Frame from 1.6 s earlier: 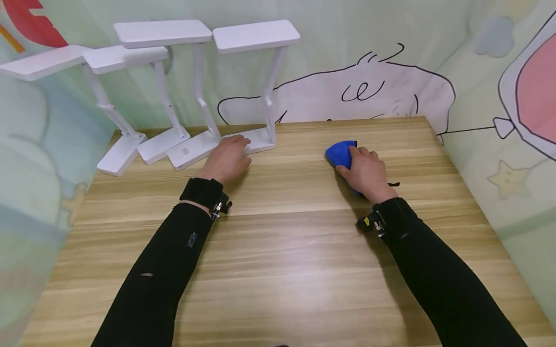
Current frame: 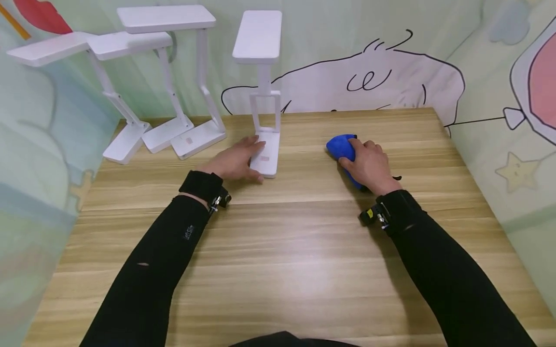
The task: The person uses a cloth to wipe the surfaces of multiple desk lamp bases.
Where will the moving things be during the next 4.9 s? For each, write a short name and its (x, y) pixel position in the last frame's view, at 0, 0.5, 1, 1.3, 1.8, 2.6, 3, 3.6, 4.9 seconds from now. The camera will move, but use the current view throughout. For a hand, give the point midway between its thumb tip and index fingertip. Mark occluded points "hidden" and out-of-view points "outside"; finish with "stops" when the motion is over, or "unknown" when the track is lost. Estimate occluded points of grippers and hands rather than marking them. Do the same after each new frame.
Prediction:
white folding desk lamp: (265, 94) (274, 101) (299, 109) (303, 111) (306, 113) stops
blue cleaning cloth: (349, 157) (352, 160) (355, 165) (352, 164) (346, 165) (316, 161) (312, 156) (309, 162) (319, 165)
left hand: (270, 161) (279, 169) (299, 179) (296, 173) (297, 154) (299, 158) (299, 157) stops
right hand: (351, 149) (355, 150) (360, 154) (355, 153) (348, 150) (309, 158) (303, 150) (302, 158) (315, 158)

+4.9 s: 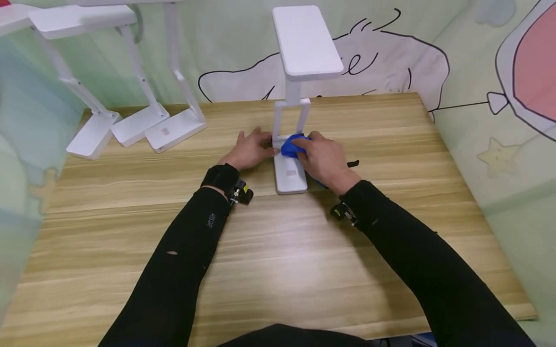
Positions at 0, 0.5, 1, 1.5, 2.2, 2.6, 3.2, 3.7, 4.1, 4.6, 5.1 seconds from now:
blue cleaning cloth: (307, 156) (307, 159) (304, 159) (305, 183) (311, 183) (296, 180) (303, 196) (307, 197) (329, 189) (307, 165) (308, 163)
right hand: (301, 149) (302, 151) (299, 155) (295, 180) (303, 177) (291, 177) (294, 196) (300, 190) (320, 180) (301, 157) (303, 155)

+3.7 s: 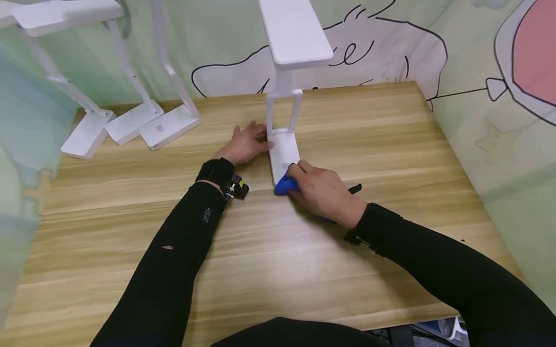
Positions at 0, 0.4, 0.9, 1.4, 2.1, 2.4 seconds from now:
blue cleaning cloth: (303, 191) (326, 183) (303, 159) (304, 157) (307, 137) (308, 135)
right hand: (297, 184) (317, 174) (296, 152) (299, 149) (302, 123) (297, 130)

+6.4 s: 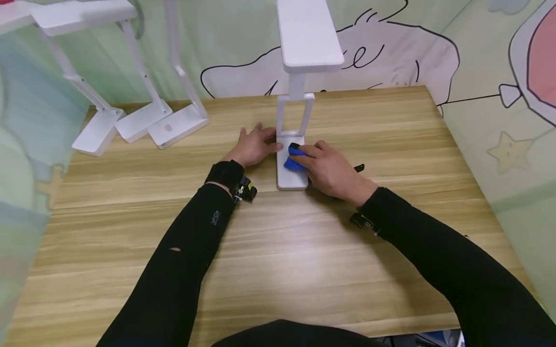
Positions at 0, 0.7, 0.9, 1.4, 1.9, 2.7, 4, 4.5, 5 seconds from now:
blue cleaning cloth: (311, 166) (327, 184) (335, 166) (318, 164) (283, 160) (247, 148) (269, 149) (257, 158) (270, 129)
left hand: (287, 137) (286, 138) (287, 137) (279, 138) (289, 132) (263, 139) (291, 146) (274, 157) (286, 119)
right hand: (304, 162) (322, 186) (332, 160) (329, 142) (297, 148) (319, 158) (307, 173) stops

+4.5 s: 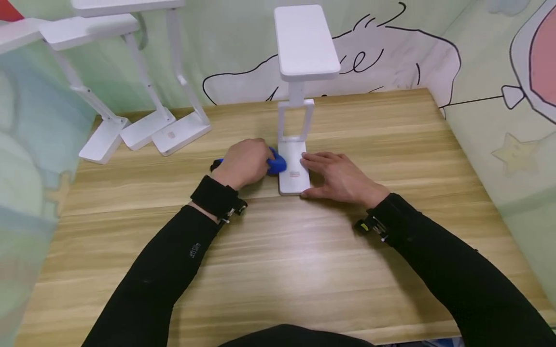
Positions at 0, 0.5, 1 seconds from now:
blue cleaning cloth: (258, 163) (271, 134) (270, 142)
left hand: (275, 162) (287, 124) (285, 131)

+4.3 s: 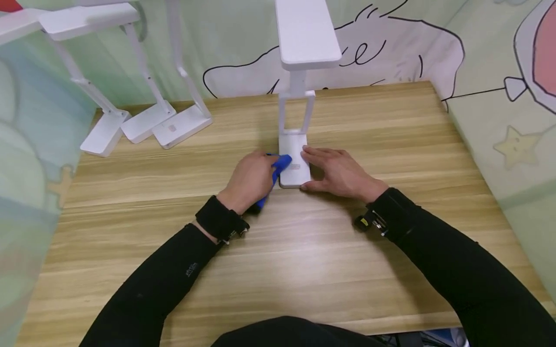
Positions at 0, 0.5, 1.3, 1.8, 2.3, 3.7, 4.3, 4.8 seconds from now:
blue cleaning cloth: (268, 179) (269, 150) (268, 186) (270, 175) (273, 197) (270, 188) (264, 185) (262, 193)
left hand: (284, 164) (277, 131) (283, 167) (286, 160) (298, 190) (304, 179) (301, 179) (288, 182)

